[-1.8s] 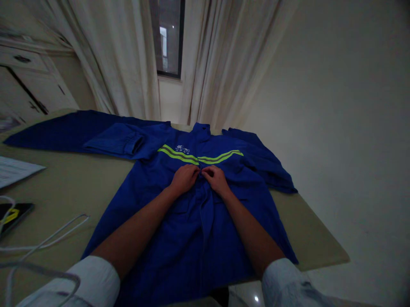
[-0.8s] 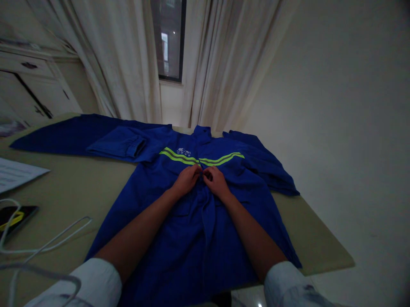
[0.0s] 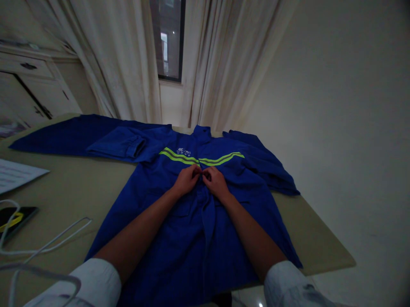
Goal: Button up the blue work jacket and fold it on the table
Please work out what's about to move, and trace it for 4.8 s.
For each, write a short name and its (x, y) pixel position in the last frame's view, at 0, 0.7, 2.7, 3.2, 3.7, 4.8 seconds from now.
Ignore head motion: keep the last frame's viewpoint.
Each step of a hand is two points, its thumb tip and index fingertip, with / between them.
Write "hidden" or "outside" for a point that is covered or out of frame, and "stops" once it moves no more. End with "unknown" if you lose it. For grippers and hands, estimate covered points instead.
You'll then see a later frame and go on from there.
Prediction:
blue work jacket with neon stripes: (199, 203) (199, 202) (201, 192) (201, 190) (200, 190) (196, 211)
left hand: (198, 176)/(201, 173) (200, 173)/(199, 170) (205, 177)/(205, 170) (203, 174)/(203, 168) (193, 141)/(195, 141) (200, 194)/(202, 182)
right hand: (204, 176)/(202, 175) (202, 175)/(199, 174) (205, 139)/(207, 134) (210, 140)/(203, 138) (214, 149)/(209, 144) outside/(211, 284)

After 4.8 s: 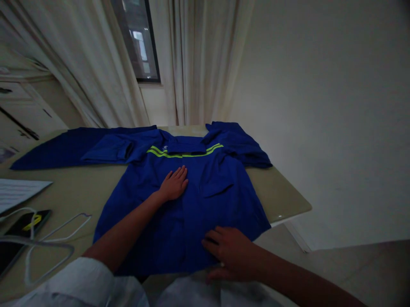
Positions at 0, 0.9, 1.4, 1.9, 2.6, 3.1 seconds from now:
blue work jacket with neon stripes: (184, 192) (183, 182) (187, 181) (185, 182) (202, 183) (187, 184)
left hand: (188, 179)/(189, 170) (175, 136)/(171, 125) unknown
right hand: (204, 267)/(199, 238) (194, 122)/(207, 120) (217, 148)/(223, 142) (261, 149)/(275, 155) unknown

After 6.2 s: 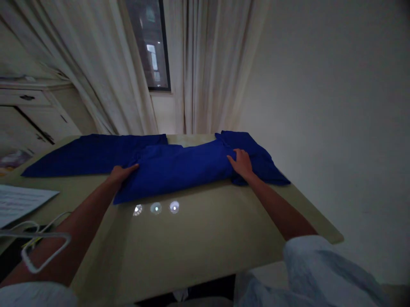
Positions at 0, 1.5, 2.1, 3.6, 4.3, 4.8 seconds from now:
blue work jacket with neon stripes: (181, 168) (248, 163) (248, 158) (246, 143) stops
blue work jacket with neon stripes: (93, 154) (93, 154) (97, 151) (176, 215) (170, 201) (184, 199)
right hand: (229, 155)/(232, 152) (246, 137)/(253, 138) (225, 162)/(226, 156) (208, 174)/(210, 156) (174, 151)/(173, 153) (269, 157)/(281, 158)

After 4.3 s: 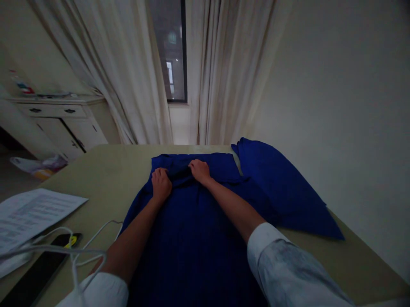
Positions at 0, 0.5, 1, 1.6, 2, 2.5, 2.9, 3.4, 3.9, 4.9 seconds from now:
blue work jacket with neon stripes: (192, 222) (207, 220) (198, 224) (203, 214) (201, 210) (201, 211) (201, 211) (201, 211) (202, 212) (201, 222)
left hand: (165, 177)/(167, 170) (202, 169)/(202, 168) (143, 148)/(142, 149) (191, 172)/(192, 164) (191, 173)/(193, 164) (191, 173)/(192, 168) (191, 173)/(191, 168) (192, 173)/(196, 165) (193, 174)/(198, 166) (203, 181)/(205, 175)
right hand: (192, 163)/(191, 165) (295, 174)/(309, 177) (213, 169)/(217, 163) (206, 177)/(201, 171) (197, 168)/(198, 166) (197, 167)/(198, 165) (197, 167)/(199, 166) (198, 166)/(200, 168) (199, 166)/(199, 167) (210, 224)/(208, 223)

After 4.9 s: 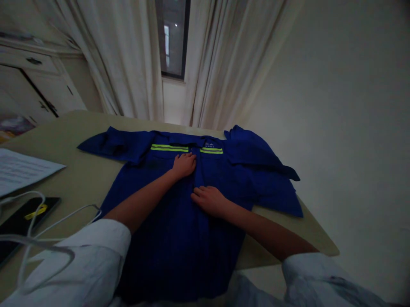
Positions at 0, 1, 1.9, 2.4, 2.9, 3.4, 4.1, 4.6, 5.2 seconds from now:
blue work jacket with neon stripes: (189, 194) (187, 194) (188, 197) (189, 198) (190, 201) (189, 200) (188, 191) (185, 187) (183, 184)
left hand: (194, 161)/(195, 156) (196, 260)/(198, 244) (191, 285)/(205, 267) (195, 282)/(203, 263) (195, 285)/(203, 269) (186, 287)/(198, 280) (184, 150)/(183, 148) unknown
right hand: (196, 198)/(194, 198) (200, 297)/(203, 285) (199, 294)/(201, 281) (198, 287)/(201, 278) (200, 280)/(203, 281) (210, 283)/(217, 290) (204, 189)/(203, 187) stops

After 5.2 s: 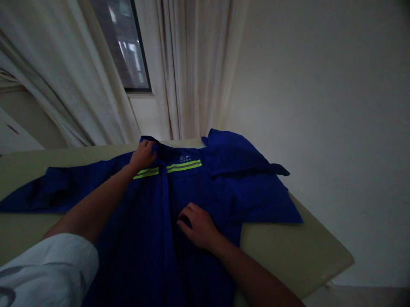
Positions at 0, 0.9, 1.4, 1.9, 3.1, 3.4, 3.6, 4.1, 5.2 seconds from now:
blue work jacket with neon stripes: (160, 215) (147, 254) (138, 259) (139, 261) (137, 270) (136, 274) (136, 272) (139, 264) (136, 278)
left hand: (155, 151)/(153, 146) outside outside outside outside outside outside outside outside
right hand: (178, 223)/(179, 220) outside outside outside outside outside outside outside outside

